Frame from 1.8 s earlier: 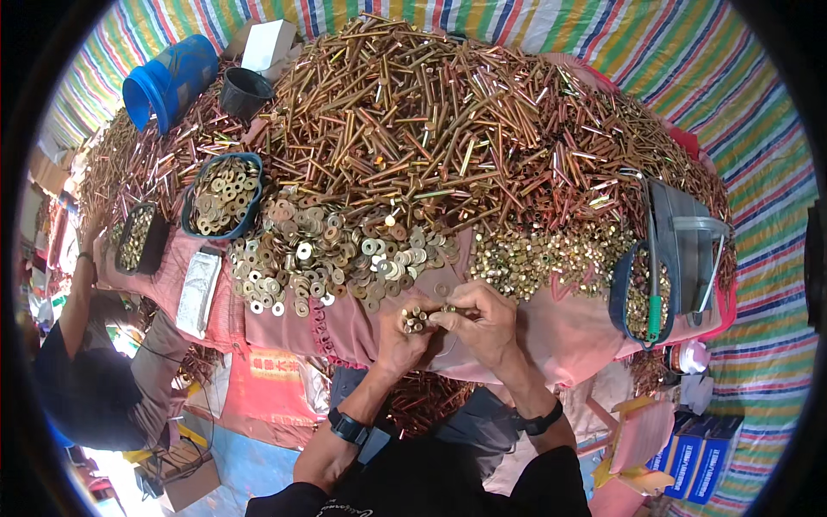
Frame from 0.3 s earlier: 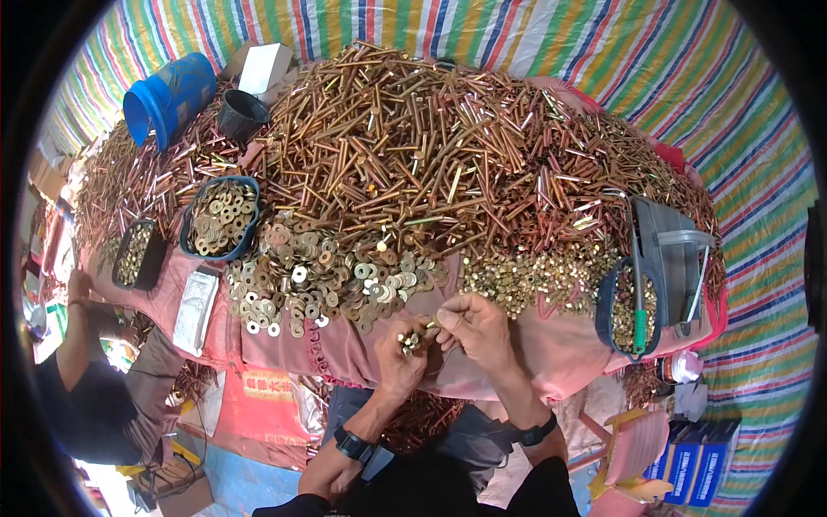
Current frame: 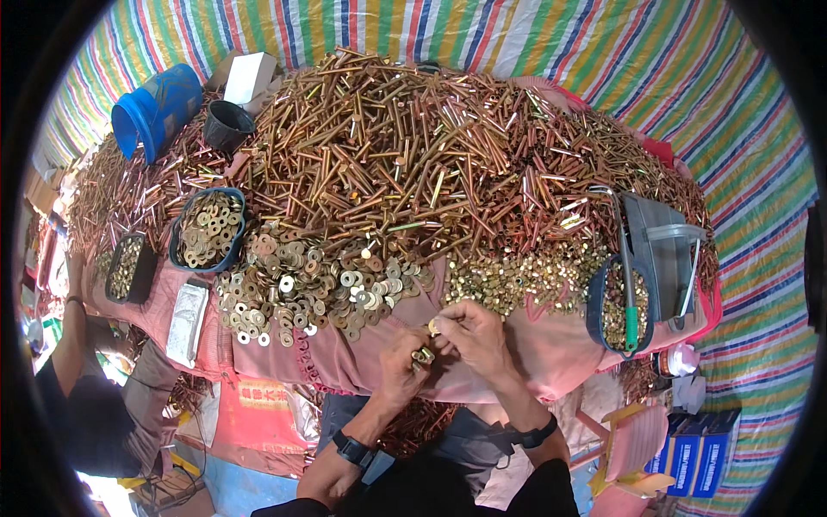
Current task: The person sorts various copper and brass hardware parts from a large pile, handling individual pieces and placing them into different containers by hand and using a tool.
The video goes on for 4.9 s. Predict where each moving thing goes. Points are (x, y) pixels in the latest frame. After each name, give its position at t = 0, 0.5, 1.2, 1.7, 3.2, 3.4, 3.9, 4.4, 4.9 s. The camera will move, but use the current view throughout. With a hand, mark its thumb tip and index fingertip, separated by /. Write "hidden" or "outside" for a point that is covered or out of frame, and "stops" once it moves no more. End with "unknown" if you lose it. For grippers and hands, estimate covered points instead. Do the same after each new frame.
left hand: (428, 354)/(427, 345) (429, 360)/(427, 349) (432, 354)/(428, 346) (433, 341)/(427, 325) (433, 353)/(435, 327) (433, 355)/(436, 328) (431, 352)/(435, 328) (430, 350)/(434, 330) (434, 355)/(433, 334)
right hand: (438, 319)/(439, 316) (514, 235)/(516, 223) (461, 320)/(472, 299) (466, 322)/(473, 321) (443, 338)/(441, 328) (441, 338)/(443, 327) (436, 335)/(441, 321) (439, 342)/(441, 329) (428, 346)/(445, 332)

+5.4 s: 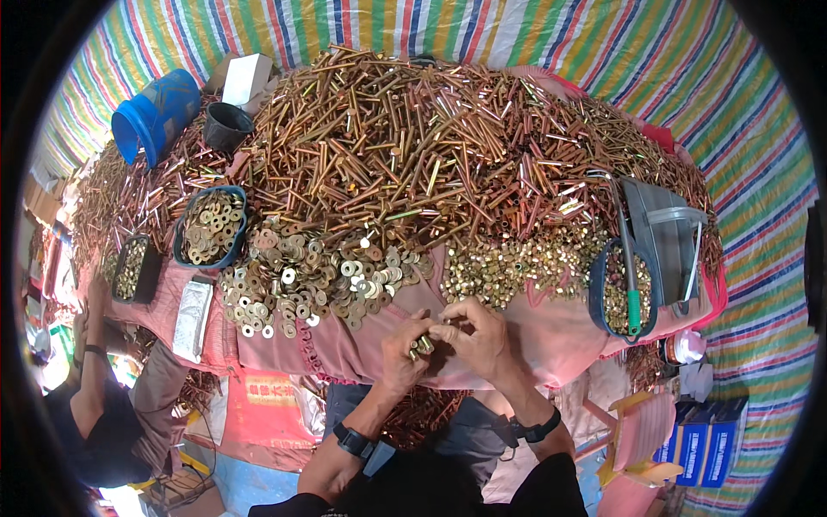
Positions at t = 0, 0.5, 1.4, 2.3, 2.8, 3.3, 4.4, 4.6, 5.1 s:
bunch of brass-coloured bolts: (421, 346) (398, 332) (418, 339) (404, 351) (404, 350) (404, 347) (410, 349) stops
copper-coloured metal sleeve: hidden hidden hidden hidden hidden hidden (523, 206) (524, 208) (441, 289)
left hand: (438, 341)/(435, 323) (420, 319)/(416, 308) (429, 332)/(413, 295) (420, 331)/(416, 315) (424, 332)/(417, 313) (427, 331)/(415, 316) (421, 335)/(418, 316) stops
right hand: (434, 331)/(448, 315) (452, 354)/(453, 342) (481, 325)/(480, 318) (409, 303)/(395, 282) (441, 292)/(438, 283) (439, 291)/(438, 288) (528, 227)/(534, 217) (524, 224)/(531, 219) (433, 313)/(443, 281)

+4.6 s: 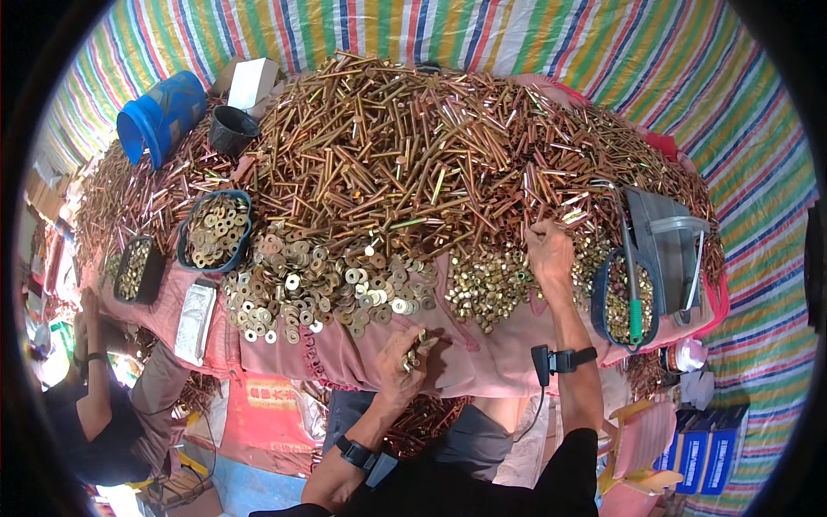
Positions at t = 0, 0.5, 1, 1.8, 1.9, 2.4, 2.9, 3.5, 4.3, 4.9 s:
copper-coloured metal sleeve: (527, 217) (445, 297) (433, 336) hidden hidden hidden hidden hidden hidden hidden
right hand: (528, 233)/(535, 228) (436, 321)/(447, 290) (425, 338)/(443, 305) (455, 304)/(458, 301) (449, 299)/(455, 299) (447, 325)/(438, 318) (435, 336)/(433, 315) (421, 347)/(434, 331) (425, 345)/(439, 337) (425, 344)/(436, 329)

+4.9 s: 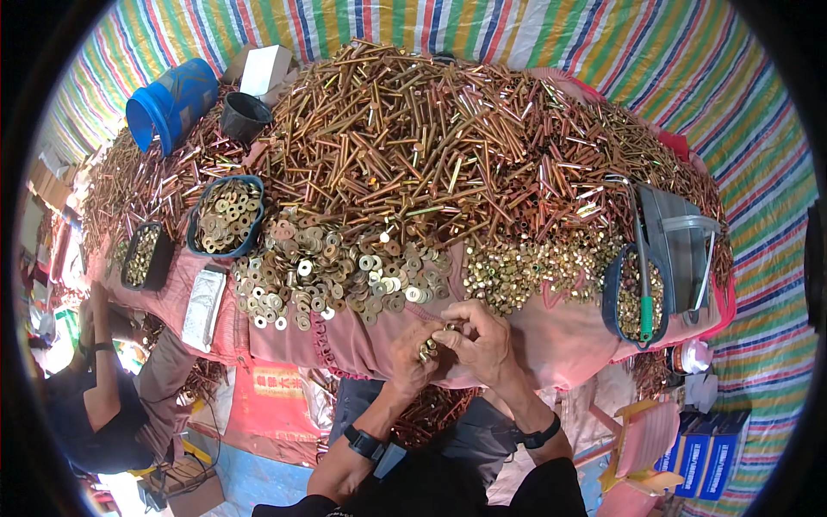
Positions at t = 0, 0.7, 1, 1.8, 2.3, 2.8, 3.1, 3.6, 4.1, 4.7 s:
flat metal washer: hidden hidden (441, 305) (440, 320) (431, 328) (431, 327) (432, 328) (434, 326) hidden hidden
copper-coloured metal sleeve: hidden hidden hidden hidden hidden hidden (543, 214) (510, 282) (458, 295) (429, 329)
left hand: (437, 346)/(441, 324) (435, 334)/(431, 298) (436, 329)/(432, 299) (433, 331)/(437, 310) (438, 336)/(440, 320) (431, 333)/(430, 305) (432, 331)/(427, 303) (429, 340)/(435, 309) stops
right hand: (438, 334)/(450, 319) (440, 283)/(447, 276) (439, 288)/(447, 281) (440, 317)/(440, 311) (436, 327)/(436, 324) (508, 241)/(521, 245) (506, 237)/(522, 248) (498, 287)/(517, 285) (447, 302)/(464, 264) (468, 321)/(472, 307)

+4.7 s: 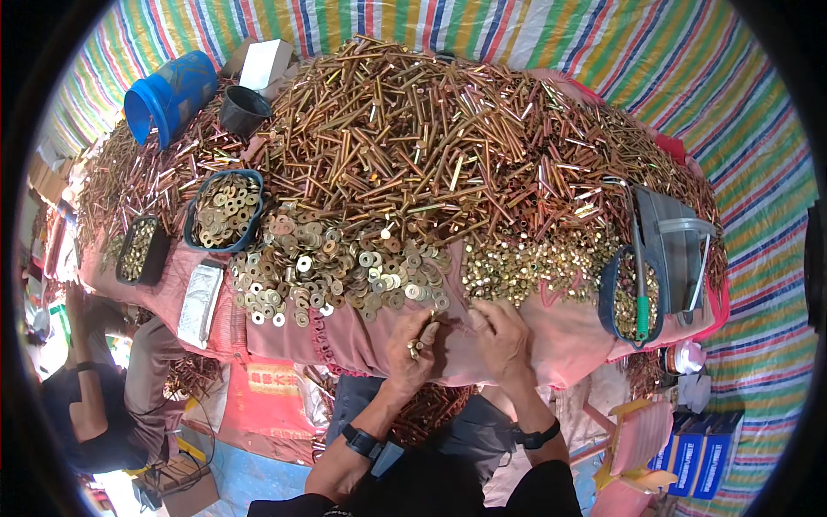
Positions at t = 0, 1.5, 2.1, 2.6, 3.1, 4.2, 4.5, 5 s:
right hand: (467, 318)/(471, 305) (441, 314)/(434, 299) (432, 320)/(436, 306) (435, 320)/(438, 309) (436, 325)/(441, 316) (436, 322)/(442, 313) (436, 324)/(441, 315) (430, 327)/(441, 317)

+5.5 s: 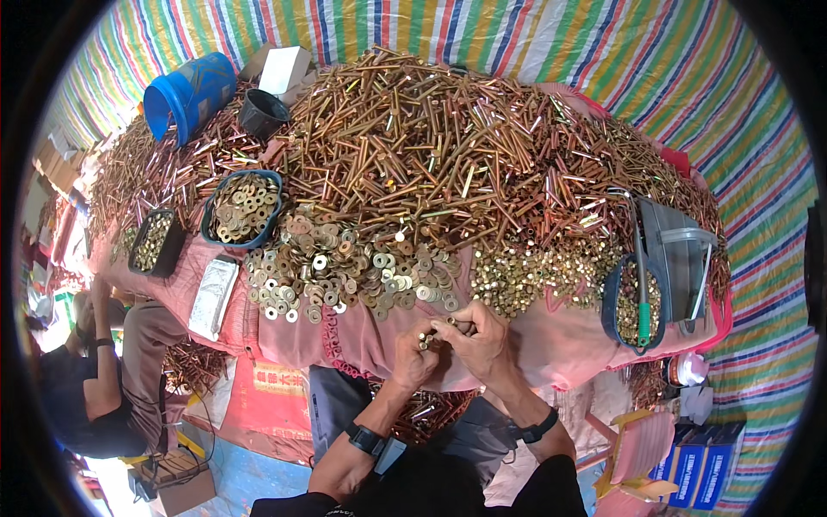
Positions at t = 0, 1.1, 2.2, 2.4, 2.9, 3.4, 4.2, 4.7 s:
right hand: (439, 325)/(456, 323) (444, 326)/(459, 320) (457, 328)/(456, 314) (456, 328)/(453, 312) (446, 330)/(459, 319) (451, 330)/(451, 318) (441, 333)/(456, 322) (444, 335)/(461, 324)

